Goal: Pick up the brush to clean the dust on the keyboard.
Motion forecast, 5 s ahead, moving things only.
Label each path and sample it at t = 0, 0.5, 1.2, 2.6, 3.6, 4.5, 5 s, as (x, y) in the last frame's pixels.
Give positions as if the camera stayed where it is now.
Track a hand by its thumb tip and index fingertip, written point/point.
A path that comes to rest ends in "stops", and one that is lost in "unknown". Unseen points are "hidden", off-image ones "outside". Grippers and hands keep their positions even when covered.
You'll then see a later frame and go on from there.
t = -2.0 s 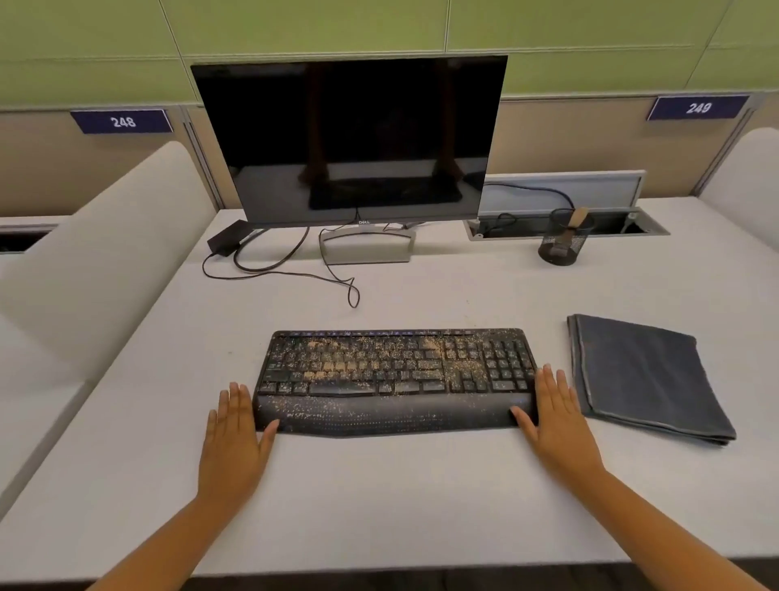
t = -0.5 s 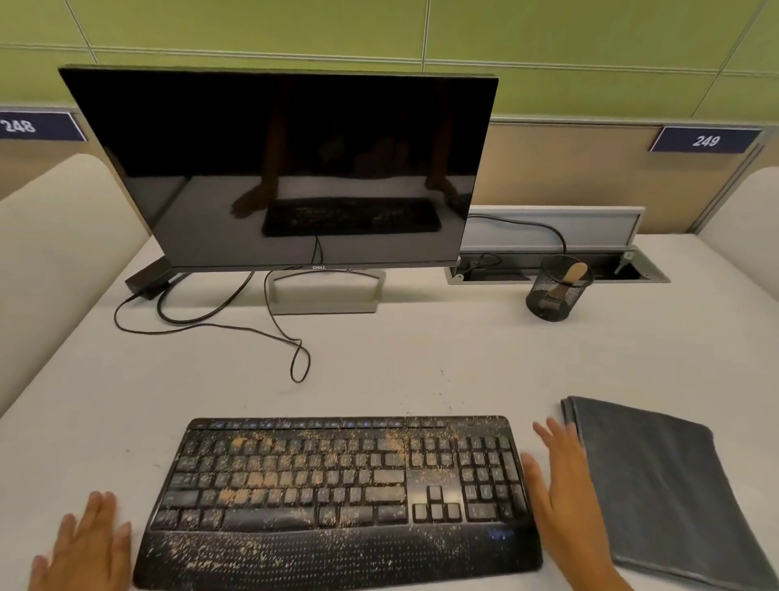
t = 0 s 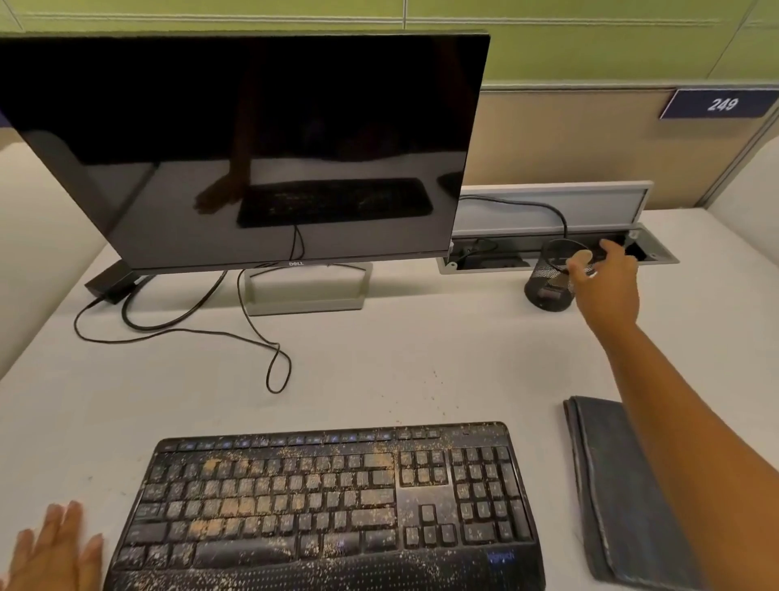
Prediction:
small wooden-handled brush: (565, 271) (564, 263) (452, 371) (213, 432) (171, 420) (177, 424) (171, 418)

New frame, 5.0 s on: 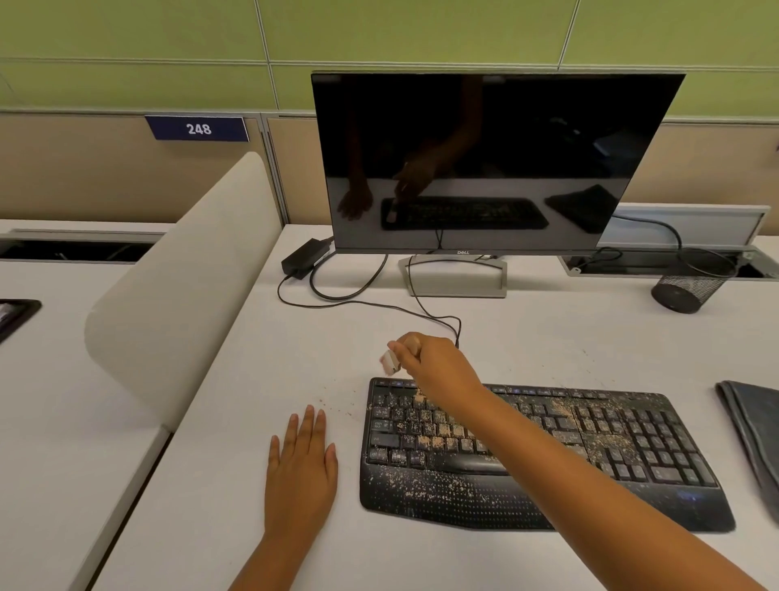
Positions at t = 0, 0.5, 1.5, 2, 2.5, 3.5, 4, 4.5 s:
small wooden-handled brush: (399, 355) (403, 358) (409, 369) (412, 366) (426, 359) (441, 357) (486, 353) (507, 360)
right hand: (392, 342)/(405, 373) (389, 354)/(392, 359) (401, 368)/(407, 381) (412, 363)/(420, 376) (419, 354)/(432, 367) (434, 350)/(441, 359) (475, 347)/(484, 354) (505, 354)/(509, 360)

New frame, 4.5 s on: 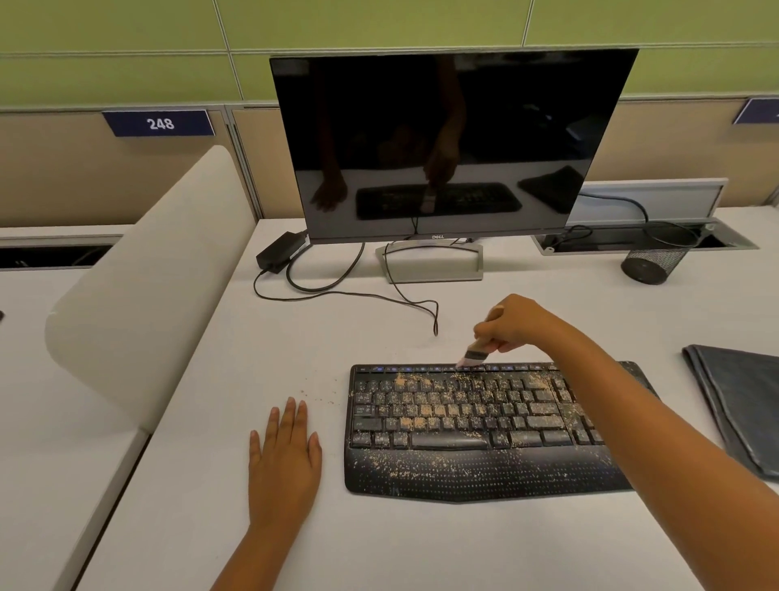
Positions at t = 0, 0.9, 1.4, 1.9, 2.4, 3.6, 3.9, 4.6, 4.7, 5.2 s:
small wooden-handled brush: (483, 338) (503, 340) (416, 349) (394, 337) (381, 332) (379, 339) (419, 341) (408, 341) (415, 336) (409, 346)
right hand: (481, 332)/(485, 338) (499, 333)/(502, 342) (418, 345)/(409, 347) (397, 321)/(394, 321) (380, 317)/(385, 316) (381, 328)/(378, 331) (419, 332)/(418, 335) (409, 329)/(410, 338) (415, 327)/(415, 337) (410, 338)/(415, 351)

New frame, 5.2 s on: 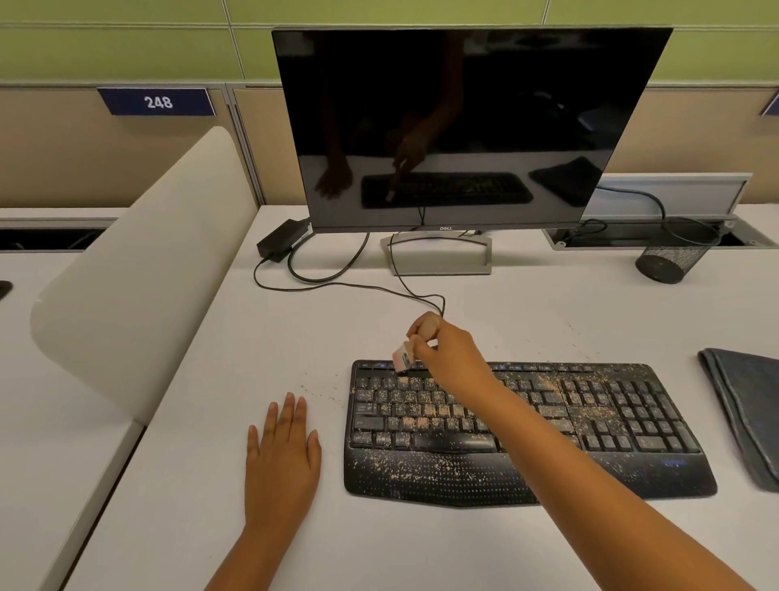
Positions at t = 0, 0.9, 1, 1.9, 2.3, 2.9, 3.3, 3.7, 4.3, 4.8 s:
small wooden-handled brush: (414, 344) (469, 351) (485, 354) (583, 355) (585, 339) (576, 352) (577, 370) (596, 400) (608, 434) (632, 479)
right hand: (415, 335)/(421, 349) (474, 341)/(474, 350) (488, 342)/(487, 352) (588, 346)/(585, 349) (588, 328)/(578, 333) (575, 336)/(574, 348) (580, 357)/(580, 373) (598, 384)/(598, 403) (611, 418)/(616, 443) (638, 466)/(632, 485)

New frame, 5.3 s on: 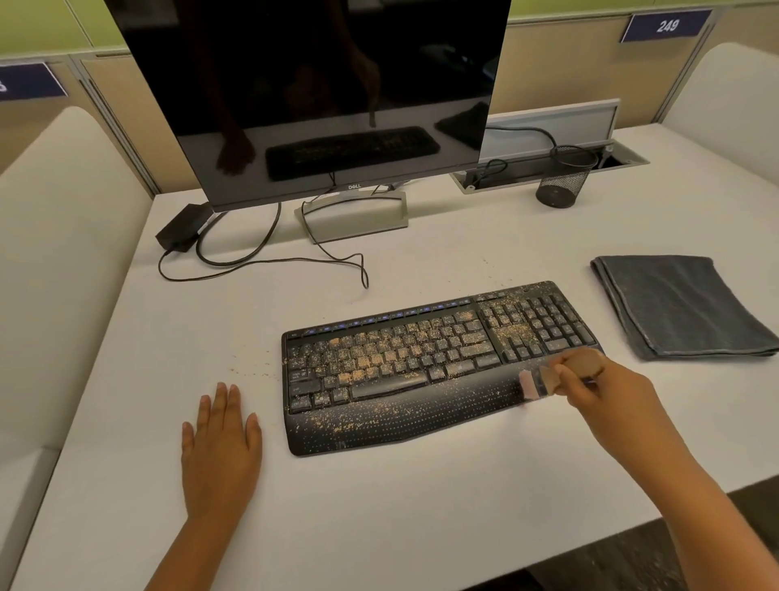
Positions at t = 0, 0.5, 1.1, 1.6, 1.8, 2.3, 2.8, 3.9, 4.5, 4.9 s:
small wooden-handled brush: (557, 374) (536, 364) (407, 300) (279, 327) (288, 330) (310, 312) (296, 317) (305, 322) stops
left hand: (246, 419)/(227, 391) (248, 414)/(227, 390) (250, 415)/(229, 394) (250, 414)/(230, 397) (251, 414)/(229, 395) (250, 417)/(232, 400) (250, 415)/(228, 395) (251, 415)/(230, 395) (253, 401)/(228, 383) (254, 401)/(227, 381)
right hand: (557, 365)/(552, 379) (535, 352)/(539, 367) (412, 287)/(400, 290) (284, 315)/(278, 321) (291, 318)/(291, 325) (311, 304)/(315, 318) (299, 310)/(308, 320) (299, 305)/(303, 317) (293, 310)/(295, 319) (295, 310)/(300, 319)

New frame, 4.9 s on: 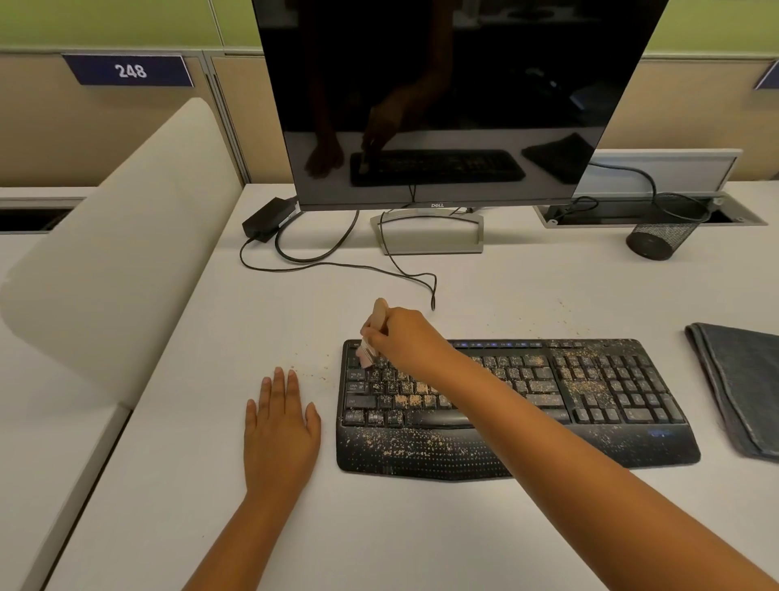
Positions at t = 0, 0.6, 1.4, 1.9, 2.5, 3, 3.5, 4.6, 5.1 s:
small wooden-handled brush: (371, 334) (360, 331) (378, 331) (362, 336) (371, 326) (376, 334) (373, 336) (415, 324) (434, 332)
right hand: (366, 323)/(368, 332) (355, 325)/(351, 329) (369, 329)/(375, 338) (358, 330)/(355, 332) (369, 319)/(368, 324) (366, 328)/(365, 331) (379, 325)/(369, 330) (419, 307)/(417, 323) (438, 316)/(432, 329)

